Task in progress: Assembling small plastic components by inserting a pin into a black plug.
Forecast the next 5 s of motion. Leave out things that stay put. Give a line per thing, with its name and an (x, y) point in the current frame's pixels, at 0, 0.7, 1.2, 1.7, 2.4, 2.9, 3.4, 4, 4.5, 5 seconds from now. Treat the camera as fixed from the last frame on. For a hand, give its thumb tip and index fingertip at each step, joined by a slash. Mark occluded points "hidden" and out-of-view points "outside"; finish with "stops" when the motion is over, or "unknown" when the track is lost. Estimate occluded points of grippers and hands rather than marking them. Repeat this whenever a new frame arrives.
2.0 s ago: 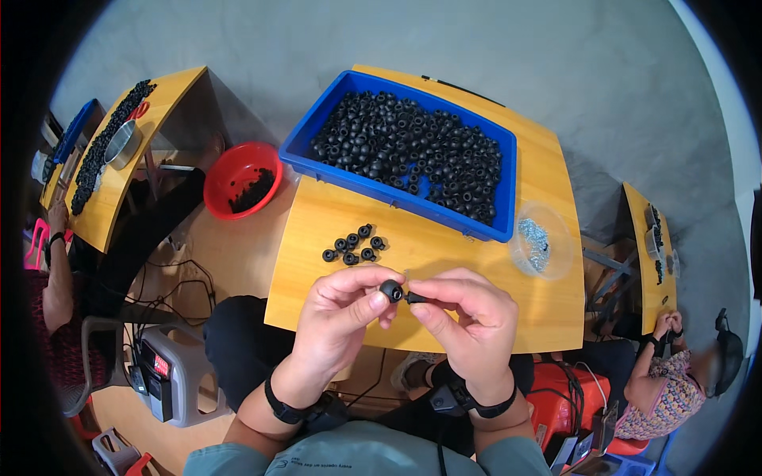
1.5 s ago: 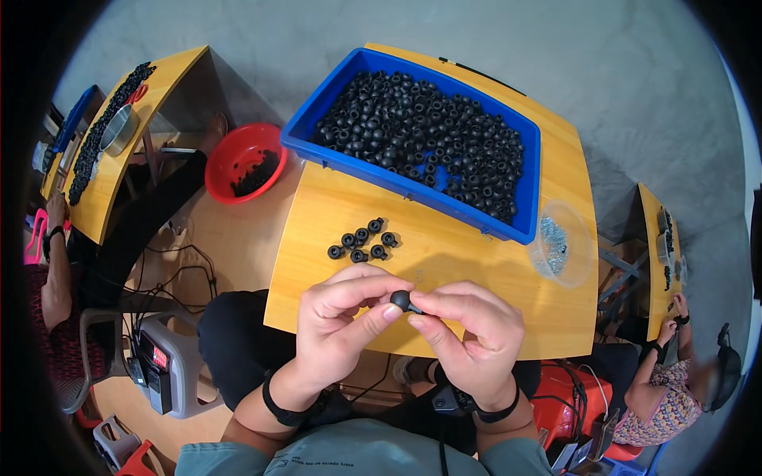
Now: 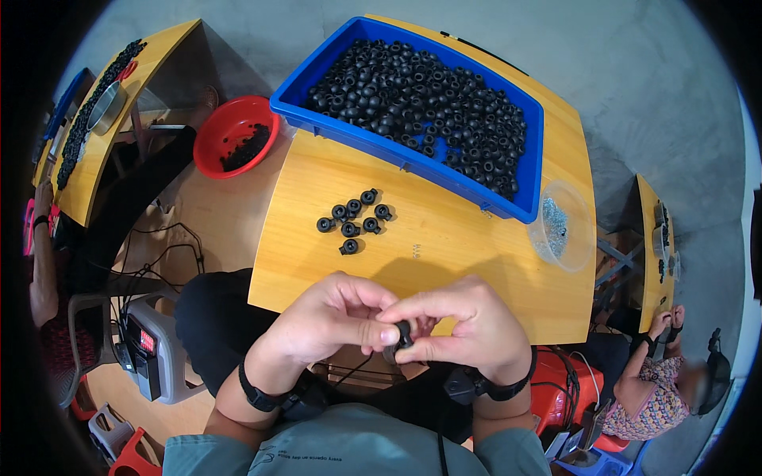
black round plug: (401, 330) (378, 363) (374, 353) (392, 251) stops
black plastic pin: (405, 343) (390, 353) (378, 362) (394, 260) stops
black round plug: hidden hidden hidden hidden hidden hidden (439, 134) (438, 290) (403, 259) (370, 243)
small metal spring: (416, 253) (416, 253) (416, 253) hidden hidden hidden (485, 236) (489, 302) (424, 256) (376, 223)
left hand: (393, 335)/(410, 320) (435, 373)/(426, 316) (419, 382)/(412, 304) (332, 276)/(321, 226) (359, 237)/(355, 229) (424, 141)/(425, 134) (447, 131)/(446, 129) (423, 295)/(438, 266) (389, 268)/(397, 240) (355, 252)/(365, 224)
right hand: (400, 362)/(386, 328) (370, 376)/(367, 356) (370, 369)/(365, 345) (389, 271)/(395, 240) (411, 268)/(408, 265) (424, 261)/(420, 253) (461, 238)/(459, 230) (458, 300)/(468, 295) (401, 285)/(413, 263) (513, 151)/(511, 143)

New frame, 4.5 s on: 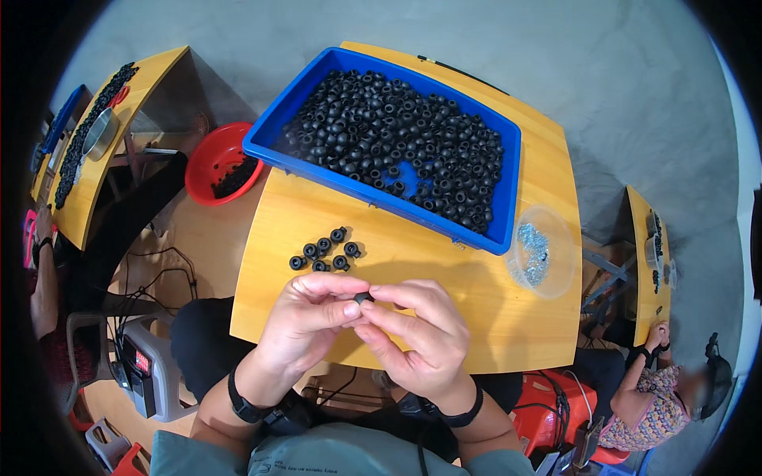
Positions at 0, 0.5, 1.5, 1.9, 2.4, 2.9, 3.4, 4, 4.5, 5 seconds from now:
black round plug: (363, 300) (332, 281) (323, 294) (327, 310) (326, 311) (331, 335) (339, 356) (324, 384) (340, 336) (349, 276)
small metal spring: (365, 307) (337, 285) (332, 298) (342, 315) hidden hidden hidden hidden hidden hidden
black plastic pin: hidden hidden (375, 296) (357, 320) (338, 318) (341, 344) (342, 368) (341, 354) (341, 345) (357, 281)
left hand: (352, 308)/(359, 282) (321, 292)/(329, 265) (311, 301)/(325, 274) (320, 321)/(331, 295) (329, 322)/(330, 296) (335, 349)/(333, 320) (336, 367)/(353, 305) (379, 413)/(379, 350) (312, 342)/(312, 264) (337, 322)/(330, 305)
right hand: (363, 324)/(370, 306) (480, 183)/(478, 175) (370, 310)/(380, 291) (367, 334)/(361, 307) (347, 330)/(351, 309) (351, 364)/(350, 335) (350, 386)/(338, 352) (329, 404)/(329, 379) (339, 358)/(339, 329) (423, 284)/(432, 263)

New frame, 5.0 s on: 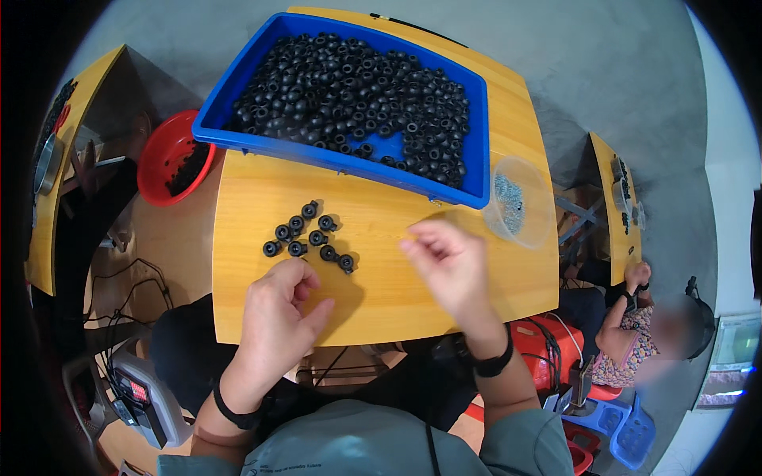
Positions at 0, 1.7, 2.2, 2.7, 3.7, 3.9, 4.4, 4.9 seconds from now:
black round plug: hidden (373, 320) (368, 343) (357, 350) (335, 315) (324, 318) stops
small metal spring: (405, 238) (416, 352) hidden hidden (337, 317) (326, 320) (329, 319) (323, 317)
left hand: (323, 304)/(313, 288) (354, 327)/(386, 307) (353, 342)/(370, 330) (345, 349)/(368, 332) (315, 314)/(341, 314) (309, 318)/(335, 318) (312, 319)/(338, 319) (305, 316)/(332, 315)
right hand: (404, 249)/(410, 226) (414, 362)/(432, 352) (364, 358)/(367, 325) (357, 370)/(359, 345) (401, 53)/(390, 68) (392, 50)/(368, 76) (419, 127)/(418, 127) (417, 117)/(424, 109)

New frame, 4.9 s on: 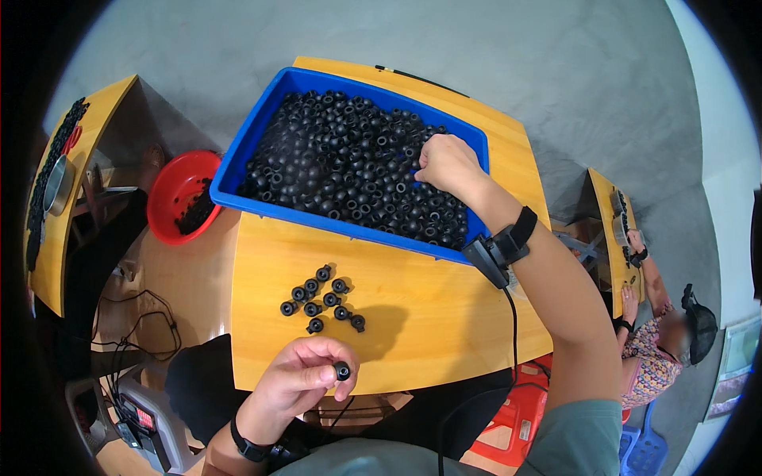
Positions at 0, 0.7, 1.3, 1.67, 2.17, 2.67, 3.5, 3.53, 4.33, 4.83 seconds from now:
black round plug: (342, 371) (316, 370) (318, 368) (319, 368) (319, 370) (319, 369) (315, 370) (316, 369) (337, 391) (336, 391)
small metal spring: (343, 371) (319, 371) (321, 369) (322, 368) (321, 370) (321, 369) (318, 370) (318, 371) hidden hidden
black plastic pin: hidden hidden hidden hidden hidden hidden (402, 186) (396, 196) (353, 403) (362, 402)
left hand: (327, 371)/(350, 369) (302, 371)/(324, 371) (303, 370)/(328, 368) (305, 371)/(325, 369) (304, 373)/(327, 369) (303, 372)/(326, 368) (301, 371)/(324, 371) (299, 371)/(323, 370) (331, 401)/(340, 374) (331, 405)/(337, 379)
right hand: (424, 174)/(430, 166) (433, 169)/(433, 168) (441, 184)/(431, 172) (437, 181)/(432, 175) (421, 182)/(423, 174) (417, 182)/(420, 174) (409, 191)/(406, 180) (402, 205)/(397, 192) (347, 418)/(357, 395) (354, 415)/(361, 394)

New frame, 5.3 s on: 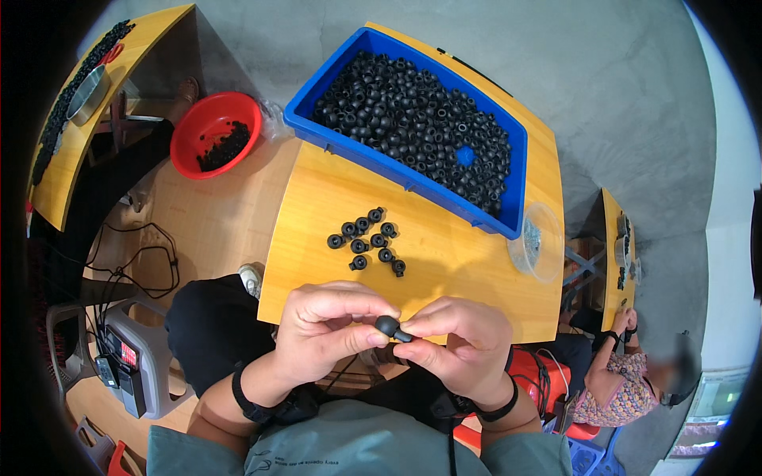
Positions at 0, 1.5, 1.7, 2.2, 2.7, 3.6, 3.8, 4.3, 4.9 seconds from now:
black round plug: (387, 326) (392, 352) (392, 352) (407, 325) (395, 327) (366, 255) stops
black plastic pin: (402, 337) (405, 360) (410, 350) (421, 324) (395, 331) hidden hidden hidden hidden
left hand: (384, 338)/(391, 313) (398, 369)/(402, 345) (396, 369)/(404, 344) (403, 366)/(406, 312) (396, 337)/(399, 310) (363, 276)/(361, 245) (357, 277)/(357, 223) (355, 269)/(357, 220) (357, 269)/(356, 223)
right hand: (396, 350)/(411, 331) (405, 373)/(383, 353) (400, 372)/(379, 356) (442, 316)/(379, 329) (421, 323)/(376, 333) (554, 238)/(542, 231) (559, 222)/(555, 218) (511, 247)/(517, 242) (515, 250)/(516, 246)

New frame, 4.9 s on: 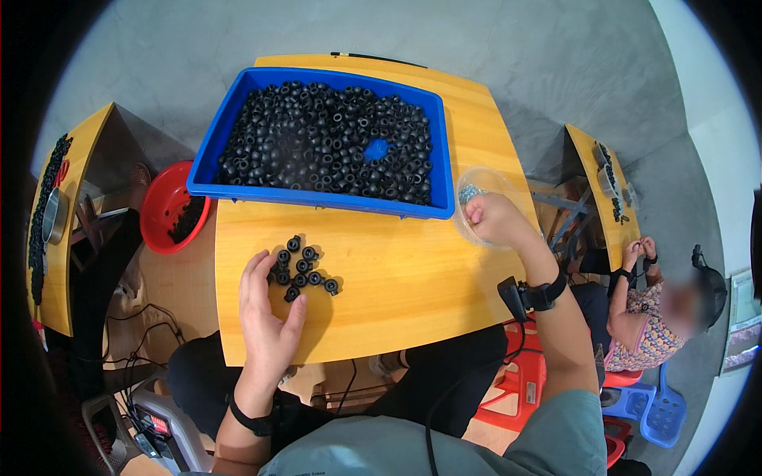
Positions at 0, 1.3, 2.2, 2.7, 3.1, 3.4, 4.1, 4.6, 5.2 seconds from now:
small metal spring: hidden hidden (380, 294) (333, 310) (334, 290) hidden hidden hidden (356, 284)
small metal spring: hidden hidden (383, 296) (341, 308) (350, 291) (419, 219) (422, 221) (415, 273) (358, 334)
black round plug: hidden hidden hidden hidden hidden hidden (351, 156) (377, 285) (344, 336)
left hand: (296, 299)/(276, 259) (300, 299)/(283, 263) (347, 319)/(348, 294) (334, 318)/(332, 302) (323, 295)/(326, 290) (363, 283)/(364, 272) (344, 164)/(351, 150) (373, 289)/(387, 269) (343, 343)/(356, 316)
right hand: (471, 225)/(472, 220) (472, 223)/(475, 220) (392, 296)/(379, 277) (349, 314)/(342, 287) (360, 295)/(365, 290) (432, 217)/(432, 209) (430, 217)/(431, 213) (429, 273)/(429, 263) (366, 341)/(367, 333)

